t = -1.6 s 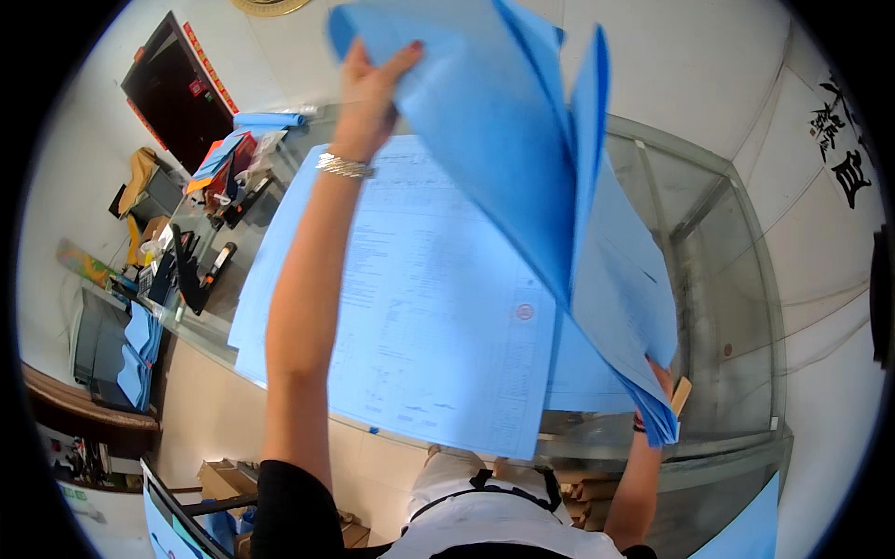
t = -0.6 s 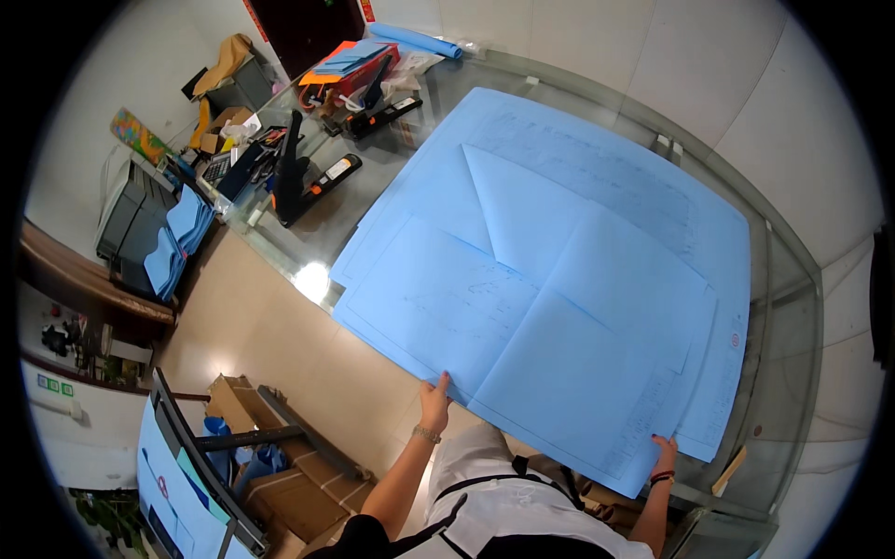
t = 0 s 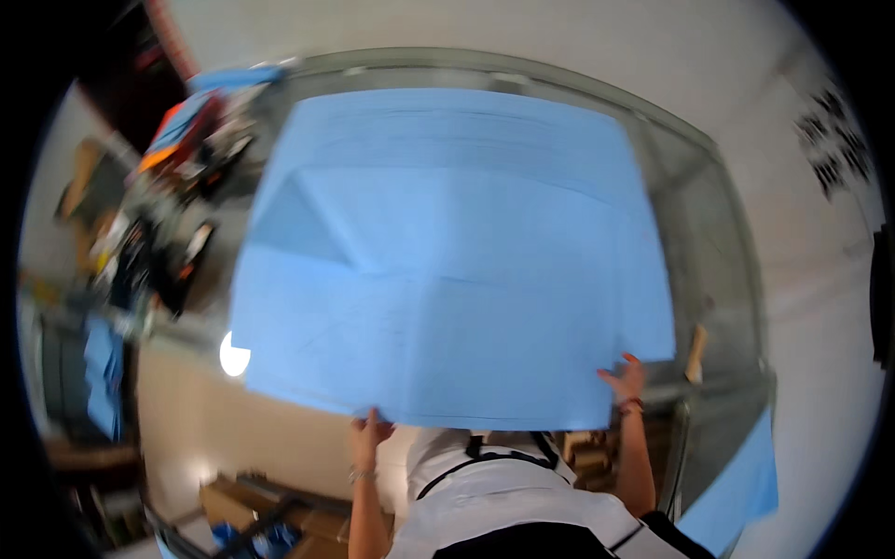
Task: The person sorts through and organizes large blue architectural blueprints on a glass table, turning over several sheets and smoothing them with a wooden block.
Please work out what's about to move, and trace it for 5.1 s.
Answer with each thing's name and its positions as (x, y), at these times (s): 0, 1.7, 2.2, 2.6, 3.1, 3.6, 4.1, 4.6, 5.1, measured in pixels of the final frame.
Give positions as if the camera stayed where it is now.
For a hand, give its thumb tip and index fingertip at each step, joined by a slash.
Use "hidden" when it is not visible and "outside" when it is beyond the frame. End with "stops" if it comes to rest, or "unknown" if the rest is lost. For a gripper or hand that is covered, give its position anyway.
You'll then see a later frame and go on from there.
creased set of blue blueprint sheets: (441, 300) (550, 328) (540, 313) (565, 321) (565, 321) (565, 321) (565, 321) hidden hidden
set of blue blueprint sheets with red stamp: (734, 496) (734, 496) (734, 496) (732, 534) (723, 539) (754, 485) (604, 349) (556, 357) (518, 320)
left hand: (374, 409)/(381, 423) (424, 406)/(434, 412) (446, 390)/(451, 395) (596, 454)/(588, 458) (720, 469)/(713, 463) (767, 408)/(778, 383) (592, 392)/(536, 337) (436, 407)/(414, 387) (402, 418)/(397, 419)
right hand: (601, 371)/(627, 354) (631, 392)/(639, 378) outside outside outside outside (691, 442)/(695, 424) (676, 413)/(677, 395) (668, 406)/(671, 392)

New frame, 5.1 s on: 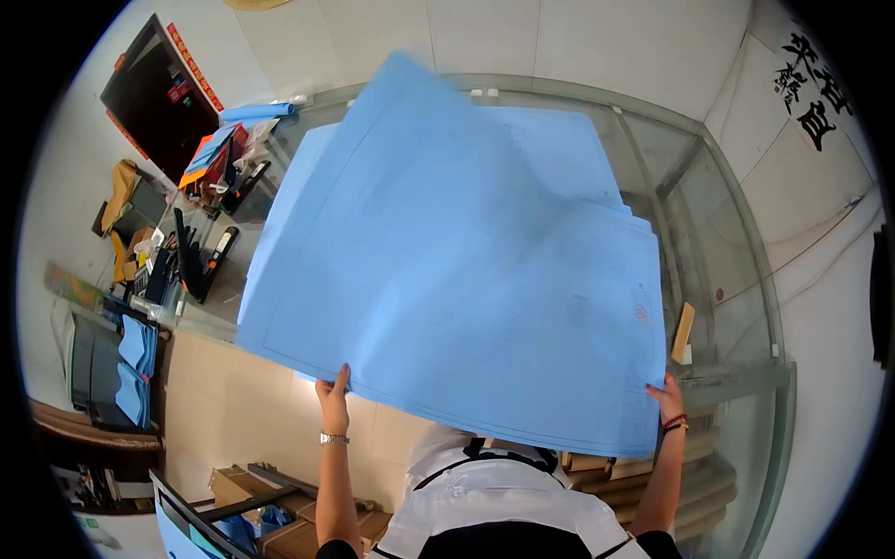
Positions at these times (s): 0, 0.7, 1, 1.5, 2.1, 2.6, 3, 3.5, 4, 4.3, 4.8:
set of blue blueprint sheets with red stamp: (454, 286) (486, 303) (473, 304) (477, 301) (488, 304) (492, 288) (488, 139) (483, 113) (486, 113) (482, 119) (491, 129)
left hand: (347, 366)/(346, 369) (357, 379)/(366, 391) (328, 379)/(331, 384) (322, 296)/(322, 288) (339, 273)/(333, 256) (350, 244)/(344, 246) (254, 162)/(253, 166) (235, 146)/(232, 145) (256, 103)/(253, 105) (227, 133)/(229, 128) (249, 132)/(246, 131)
right hand: (649, 387)/(653, 372) (642, 386)/(660, 370) (643, 389)/(660, 384) (660, 319)/(665, 315) (657, 319)/(662, 314) (641, 270)/(648, 266) (710, 192)/(714, 190) (720, 167)/(722, 161) (714, 133)/(718, 133) (741, 157)/(739, 149) (729, 166)/(732, 159)

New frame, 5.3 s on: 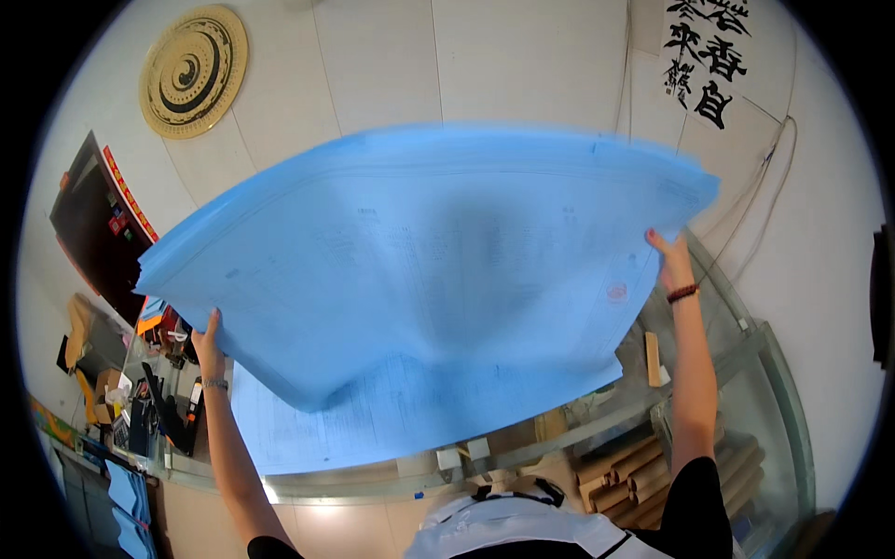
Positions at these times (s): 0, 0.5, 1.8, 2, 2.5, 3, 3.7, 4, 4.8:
set of blue blueprint sheets with red stamp: (434, 259) (431, 259) (453, 395) (460, 389) (453, 391) (455, 392) (456, 394) (453, 391) (430, 374)
left hand: (215, 310)/(213, 306) (227, 328)/(228, 332) (293, 437)/(283, 423) (295, 434)/(285, 421) (285, 432)/(277, 418) (288, 433)/(280, 418) (289, 434)/(281, 421) (297, 431)/(296, 429) (330, 417)/(328, 425)
right hand: (652, 228)/(652, 215) (636, 259)/(637, 248) (619, 394)/(618, 383) (618, 399)/(620, 388) (626, 430)/(628, 419) (620, 431)/(619, 432) (602, 441)/(599, 438) (605, 433)/(600, 430) (571, 413)/(566, 415)

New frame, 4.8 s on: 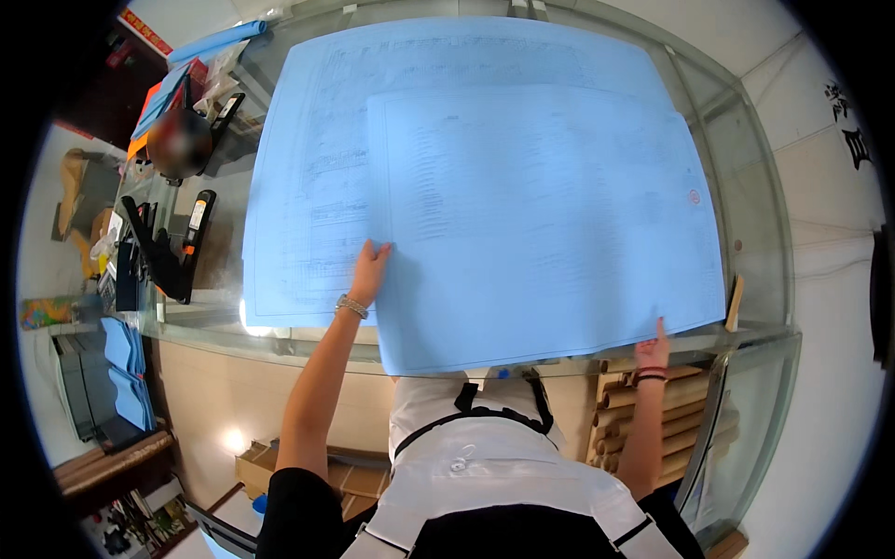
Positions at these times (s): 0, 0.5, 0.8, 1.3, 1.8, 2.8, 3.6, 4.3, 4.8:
set of blue blueprint sheets with red stamp: (538, 217) (528, 216) (526, 211) (521, 218) (524, 228) (523, 227) (532, 235) (529, 215) (529, 215)
black and orange heavy-duty stapler: (171, 256) (171, 256) (171, 256) (171, 256) (171, 256) (215, 272) (370, 321) (358, 320) (371, 318)
left hand: (388, 244)/(380, 254) (411, 247)/(410, 248) (416, 251)/(410, 249) (417, 247)/(414, 240) (415, 236)/(410, 231) (199, 286)/(188, 270) (354, 340)/(359, 299) (430, 341)/(485, 306) (404, 349)/(466, 286)
right hand: (660, 318)/(652, 316) (480, 339)/(482, 329) (473, 334)/(476, 325) (460, 353)/(475, 343) (462, 370)/(469, 361) (434, 367)/(448, 357) (416, 359)/(423, 354) (407, 261)/(437, 231) (424, 252)/(448, 224)

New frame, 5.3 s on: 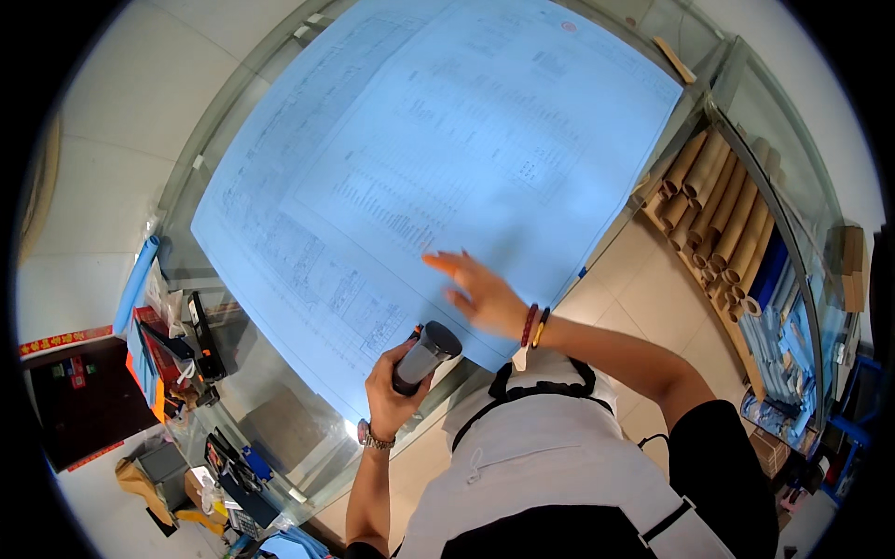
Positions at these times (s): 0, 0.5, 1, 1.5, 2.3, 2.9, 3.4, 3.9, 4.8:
black and orange heavy-duty stapler: (424, 358) (388, 325) (286, 260) (305, 246) (298, 253) (277, 295) (273, 444) stops
left hand: (431, 374)/(406, 350) (396, 352)/(369, 330) (298, 264)/(277, 248) (340, 227)/(322, 204) (365, 199)/(355, 149) (269, 273)/(253, 281) (234, 437)/(244, 452) (418, 348)/(414, 335) (389, 394)/(391, 390)
right hand: (446, 298)/(434, 262) (459, 355)/(446, 315) (460, 355)/(448, 319) (302, 170)/(301, 142) (328, 172)/(329, 140) (424, 240)/(417, 209) (607, 242)/(626, 233) (641, 232)/(636, 230) (637, 143)/(625, 140)

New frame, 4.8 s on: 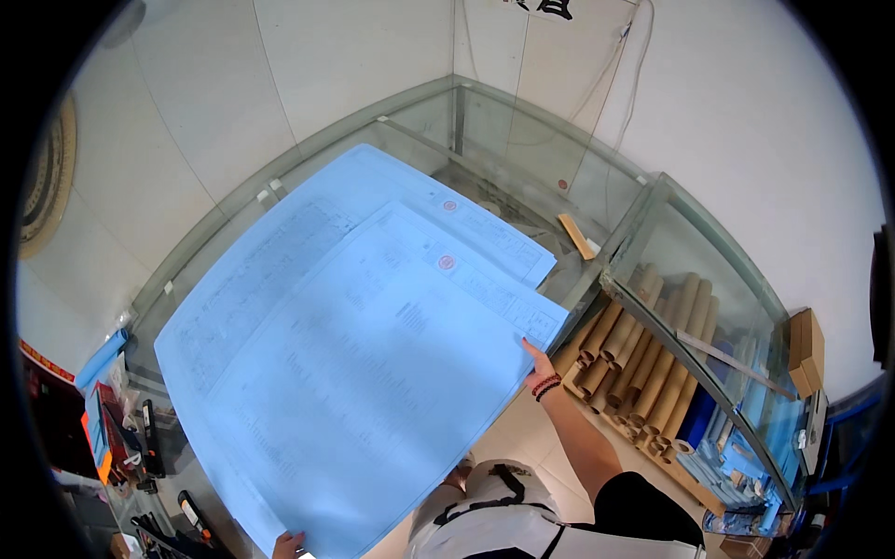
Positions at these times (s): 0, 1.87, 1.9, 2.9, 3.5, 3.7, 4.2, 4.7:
set of blue blueprint sheets with red stamp: (378, 370) (709, 305) (709, 302) (707, 278) stops
extra-large blue floor-plan sheet: (273, 259) (273, 259) (273, 259) (273, 259) (334, 330) (335, 328) stops
left hand: (298, 534)/(301, 531) (451, 373)/(445, 333) (439, 383)/(433, 343) (417, 407)/(413, 387) (402, 438)/(394, 407) (403, 438)/(394, 405) (401, 439)/(391, 407) (393, 438)/(378, 408)
right hand: (526, 337)/(518, 333) (755, 410)/(761, 419) (758, 406)/(768, 417) (474, 368)/(461, 330) (473, 351)/(460, 334) (463, 348)/(460, 337) (462, 349)/(464, 336) (471, 338)/(460, 332)

